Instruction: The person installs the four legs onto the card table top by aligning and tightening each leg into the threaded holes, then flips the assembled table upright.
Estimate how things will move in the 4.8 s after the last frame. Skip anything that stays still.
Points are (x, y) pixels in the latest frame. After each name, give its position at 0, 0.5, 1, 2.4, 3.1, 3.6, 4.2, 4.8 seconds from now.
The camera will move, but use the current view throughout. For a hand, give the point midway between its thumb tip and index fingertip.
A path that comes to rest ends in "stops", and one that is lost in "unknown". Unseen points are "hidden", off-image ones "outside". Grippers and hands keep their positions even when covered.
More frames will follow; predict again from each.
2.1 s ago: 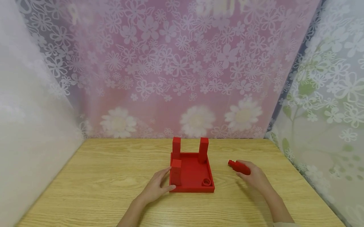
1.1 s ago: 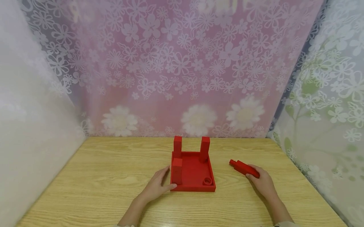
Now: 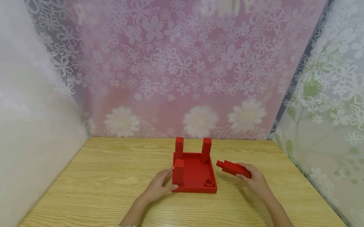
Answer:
red table leg with threaded tip: (234, 169) (230, 172) (226, 175) (220, 172) (214, 173) stops
right hand: (239, 168) (233, 172) (231, 174) (226, 165) (216, 166) (214, 162) stops

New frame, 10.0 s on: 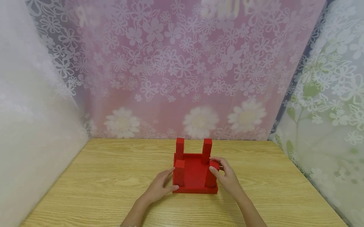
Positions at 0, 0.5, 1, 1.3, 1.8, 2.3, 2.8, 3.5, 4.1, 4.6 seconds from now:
red table leg with threaded tip: (212, 175) (212, 174) (212, 174) (212, 174) (212, 174) (213, 174) (213, 174) (214, 171) (214, 164) (213, 160)
right hand: (214, 162) (213, 163) (213, 164) (213, 164) (215, 169) (212, 177) (214, 177) (223, 175) (216, 175) (217, 174)

